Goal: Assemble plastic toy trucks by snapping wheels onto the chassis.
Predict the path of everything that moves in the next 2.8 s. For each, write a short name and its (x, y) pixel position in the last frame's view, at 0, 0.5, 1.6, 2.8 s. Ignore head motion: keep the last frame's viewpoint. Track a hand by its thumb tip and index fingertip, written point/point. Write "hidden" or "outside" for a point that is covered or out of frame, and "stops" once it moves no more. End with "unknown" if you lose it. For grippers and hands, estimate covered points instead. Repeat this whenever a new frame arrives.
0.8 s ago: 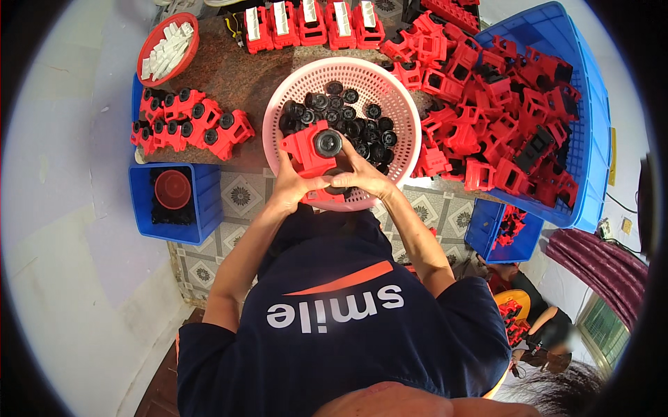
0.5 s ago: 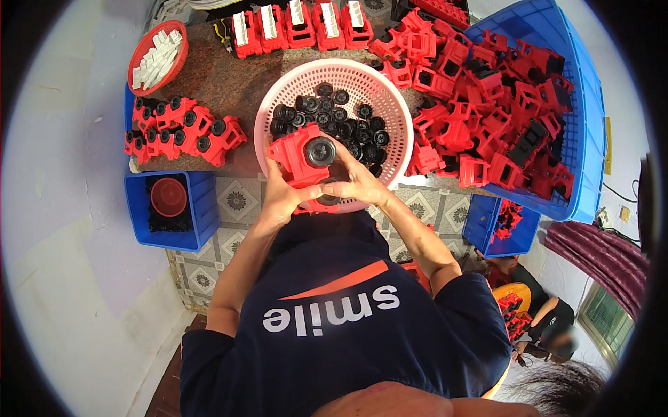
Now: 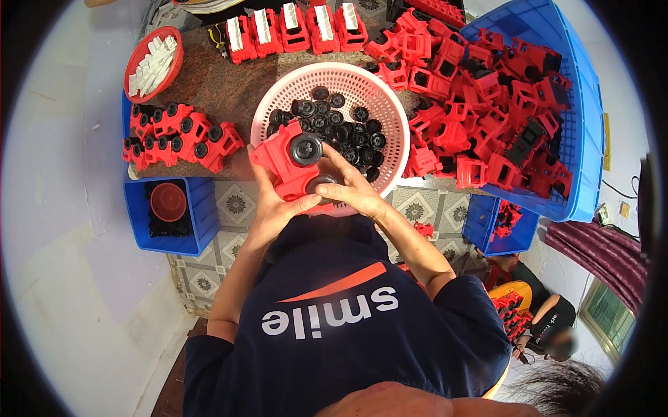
red toy truck chassis: (293, 167) (270, 207) (297, 181) (280, 152)
black toy wheel: hidden hidden (315, 169) (283, 130)
left hand: (317, 198)/(258, 148) (217, 169)/(275, 144) (298, 182)/(292, 138) (276, 136)/(259, 128)
right hand: (317, 192)/(318, 145) (308, 224)/(285, 200) (314, 171)/(323, 143) (305, 162)/(308, 151)

